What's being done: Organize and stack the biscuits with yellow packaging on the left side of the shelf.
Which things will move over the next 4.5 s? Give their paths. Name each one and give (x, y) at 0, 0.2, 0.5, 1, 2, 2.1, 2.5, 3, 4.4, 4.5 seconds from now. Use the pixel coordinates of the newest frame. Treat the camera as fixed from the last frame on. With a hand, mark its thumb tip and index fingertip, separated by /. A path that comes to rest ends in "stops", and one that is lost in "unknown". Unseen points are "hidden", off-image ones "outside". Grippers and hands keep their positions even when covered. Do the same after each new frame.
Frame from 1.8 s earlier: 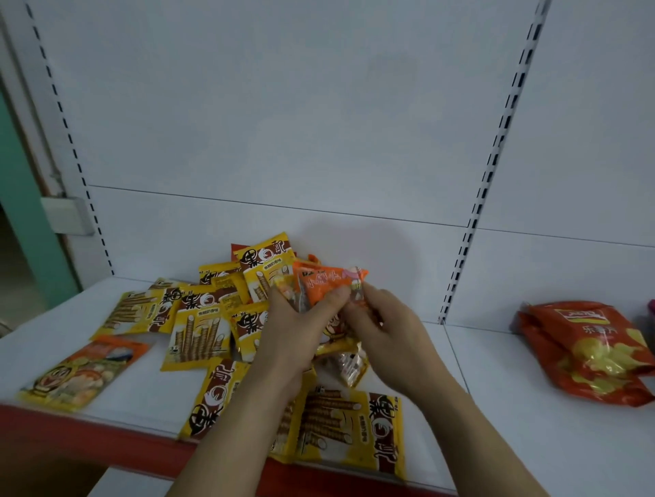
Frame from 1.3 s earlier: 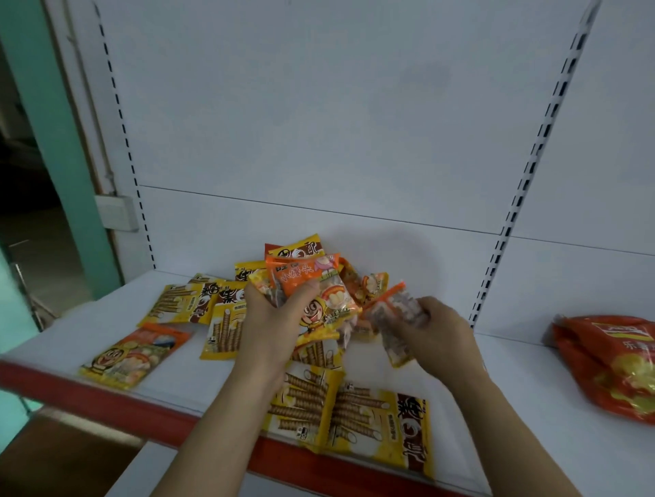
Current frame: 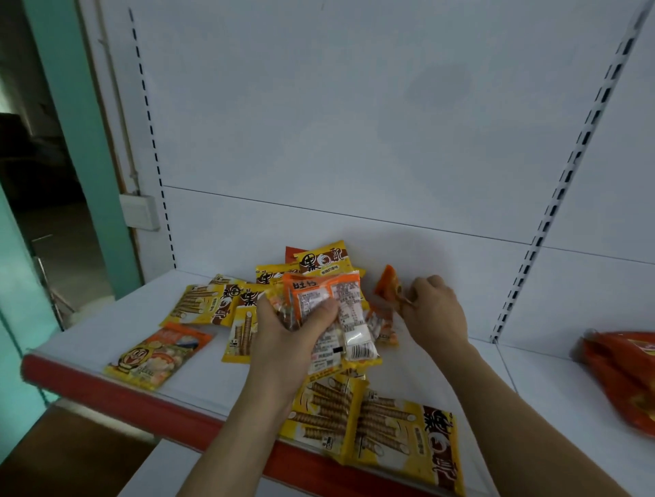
bunch of orange snack packets: (305, 318) (318, 318) (374, 322) (591, 394) outside outside outside outside hidden hidden
orange snack packet: (333, 323) (349, 321) (403, 327) (624, 410) outside outside outside outside hidden hidden
orange snack packet: (389, 287) (416, 285) (462, 306) outside outside outside outside outside hidden hidden
left hand: (338, 304)/(304, 289) (350, 299)/(317, 283) (410, 298)/(355, 273) outside/(571, 337) outside outside outside outside outside outside
right hand: (402, 297)/(413, 300) (427, 287)/(441, 294) (469, 304)/(497, 271) outside outside outside outside outside outside outside

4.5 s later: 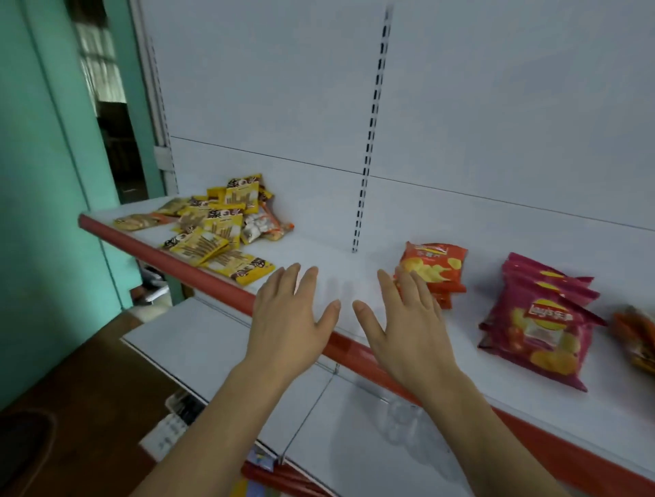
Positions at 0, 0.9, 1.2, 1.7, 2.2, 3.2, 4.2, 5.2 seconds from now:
yellow wafer roll packet: (241, 266) (238, 266) (238, 226) (182, 222) (179, 212) (345, 245) (350, 262) (350, 262)
yellow wafer roll packet: (200, 246) (209, 244) (200, 237) (174, 224) (170, 213) (337, 243) hidden hidden
yellow wafer roll packet: (176, 243) (176, 243) (176, 243) (176, 243) (209, 203) (344, 238) (348, 254) (348, 254)
yellow wafer roll packet: (223, 224) (223, 224) (223, 224) (223, 224) (223, 224) (223, 224) (226, 245) (206, 220)
yellow wafer roll packet: (242, 194) (242, 194) (242, 194) (242, 194) (242, 194) (242, 194) (242, 194) (240, 212)
left hand: (335, 298)/(311, 265) (217, 244)/(214, 233) (215, 216)/(218, 229) (172, 194)/(179, 200) (166, 178)/(177, 188) (329, 247)/(334, 256) (225, 214)/(218, 220) (190, 197)/(195, 198)
right hand: (360, 301)/(381, 272) (221, 260)/(251, 249) (247, 206)/(246, 215) (195, 232)/(207, 235) (226, 194)/(227, 201) (354, 244)/(368, 231) (222, 229)/(241, 228) (253, 192)/(270, 186)

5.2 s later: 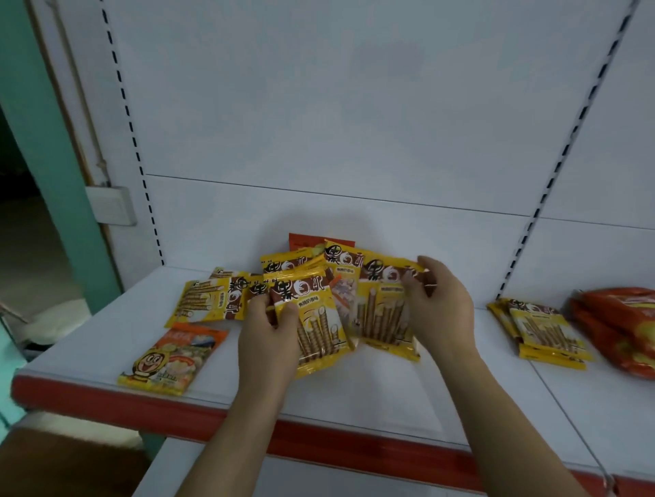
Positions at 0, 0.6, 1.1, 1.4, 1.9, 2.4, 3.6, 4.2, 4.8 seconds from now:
yellow wafer roll packet: (310, 323) (335, 334) (251, 331) (293, 303) hidden hidden hidden hidden hidden
yellow wafer roll packet: (387, 304) (345, 340) (265, 335) (308, 310) hidden hidden hidden hidden hidden
yellow wafer roll packet: (343, 264) (343, 264) (346, 258) (361, 266) (538, 331) (559, 308) (545, 309) stops
orange snack packet: (394, 323) (394, 323) (394, 323) (394, 323) (394, 323) (394, 323) (375, 325) (408, 311) (338, 294)
orange snack packet: (339, 309) (339, 309) (339, 309) (339, 309) (339, 309) (339, 309) (339, 309) (349, 318) (341, 341)
left hand: (291, 297)/(289, 293) (341, 308)/(326, 294) (249, 303)/(242, 299) (296, 279)/(287, 272) (513, 286)/(502, 294) (539, 312)/(528, 304) (328, 296)/(321, 277) (343, 293)/(337, 285) (342, 275)/(325, 264)
right hand: (409, 270)/(420, 252) (404, 291)/(403, 276) (357, 264)/(360, 261) (386, 251)/(376, 249) (540, 321)/(534, 306) (555, 305)/(564, 290) (358, 323)/(372, 294) (419, 303)/(418, 287) (375, 317)/(361, 295)

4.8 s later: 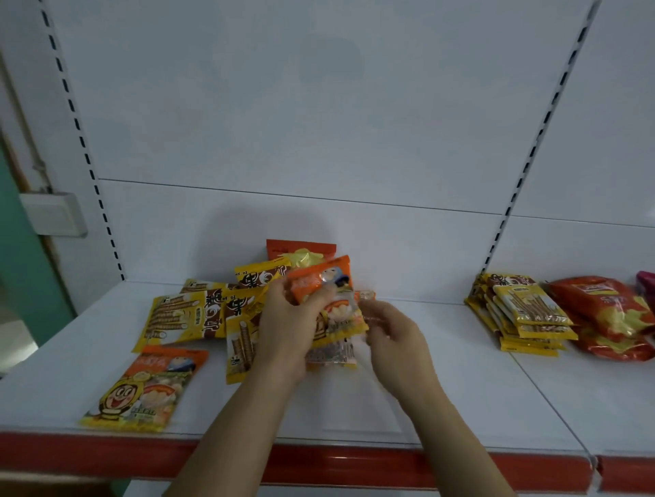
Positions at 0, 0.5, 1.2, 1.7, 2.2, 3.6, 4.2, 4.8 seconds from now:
orange snack packet: (327, 302) (296, 307) (293, 313) (263, 316) (245, 329) (197, 338) (640, 424) outside
orange snack packet: (334, 350) (367, 306) (323, 308) (290, 314) (262, 326) (196, 343) outside outside
orange snack packet: (364, 299) (364, 299) (364, 299) (367, 305) (283, 325) (228, 339) hidden hidden
orange snack packet: (146, 387) (146, 387) (146, 387) (146, 387) (146, 387) (260, 359) outside outside
left hand: (333, 282)/(312, 271) (305, 280)/(282, 273) (319, 290)/(311, 281) (287, 297)/(275, 288) (295, 292)/(269, 290) (189, 308)/(220, 291) outside outside
right hand: (367, 324)/(352, 302) (375, 309)/(366, 298) (370, 288)/(363, 294) (382, 305)/(384, 297) (301, 331)/(296, 302) (260, 363)/(280, 322) outside outside

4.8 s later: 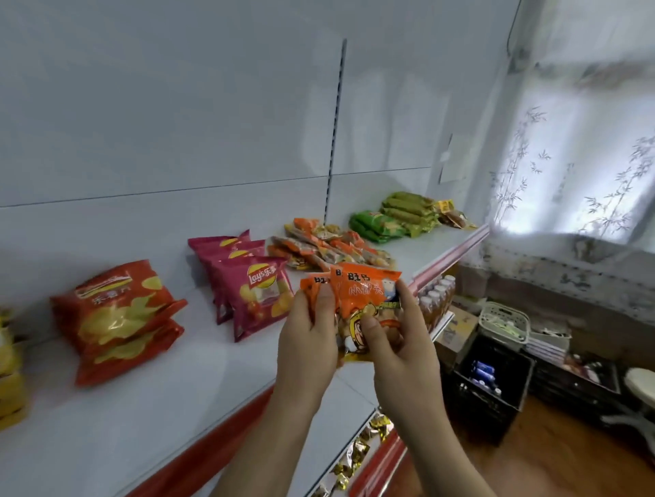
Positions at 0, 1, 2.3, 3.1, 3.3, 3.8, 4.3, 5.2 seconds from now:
orange snack packet: (315, 302) (314, 222) hidden hidden hidden hidden hidden hidden
orange snack packet: (330, 305) (323, 222) hidden hidden hidden hidden hidden hidden
orange snack packet: (366, 310) (336, 222) hidden hidden hidden hidden hidden hidden
left hand: (329, 279)/(336, 279) (328, 212)/(312, 226) (153, 319)/(92, 312) unknown
right hand: (365, 315)/(396, 273) (343, 220)/(336, 217) (186, 312)/(180, 267) unknown

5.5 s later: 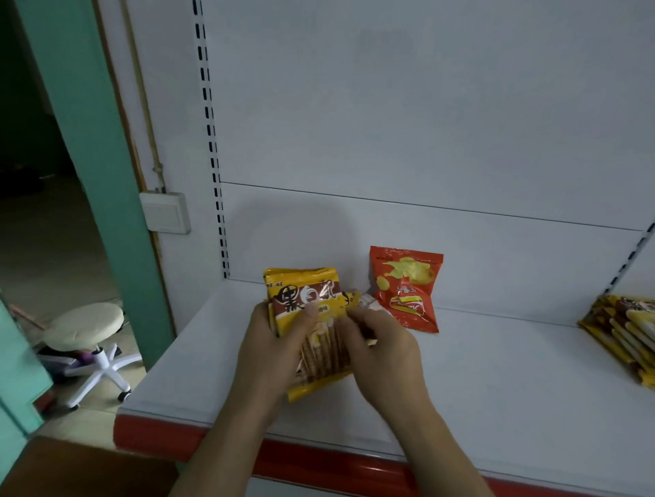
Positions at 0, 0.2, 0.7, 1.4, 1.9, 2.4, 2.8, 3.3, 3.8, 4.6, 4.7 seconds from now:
yellow wafer roll packet: (303, 326) (248, 320) (250, 327) (245, 341) (259, 336) (394, 343) hidden hidden hidden hidden hidden
yellow wafer roll packet: (314, 338) (259, 326) (260, 331) hidden hidden hidden hidden hidden hidden hidden hidden
yellow wafer roll packet: (322, 319) (316, 315) (337, 280) (249, 330) (264, 327) (417, 348) hidden hidden hidden hidden hidden
yellow wafer roll packet: (307, 293) (307, 293) (307, 293) (312, 301) (321, 263) (437, 337) outside outside outside outside outside
left hand: (319, 296)/(301, 298) (258, 297)/(245, 297) (254, 307)/(242, 303) (252, 309)/(243, 305) (263, 299)/(244, 303) (437, 309)/(400, 298) outside outside outside/(647, 295) (651, 292)/(594, 266) (608, 291)/(560, 262)
right hand: (345, 316)/(339, 315) (333, 308)/(337, 280) (355, 268)/(353, 283) (300, 316)/(324, 284) (330, 277)/(335, 280) (465, 346)/(472, 308) outside outside outside outside outside/(649, 263)

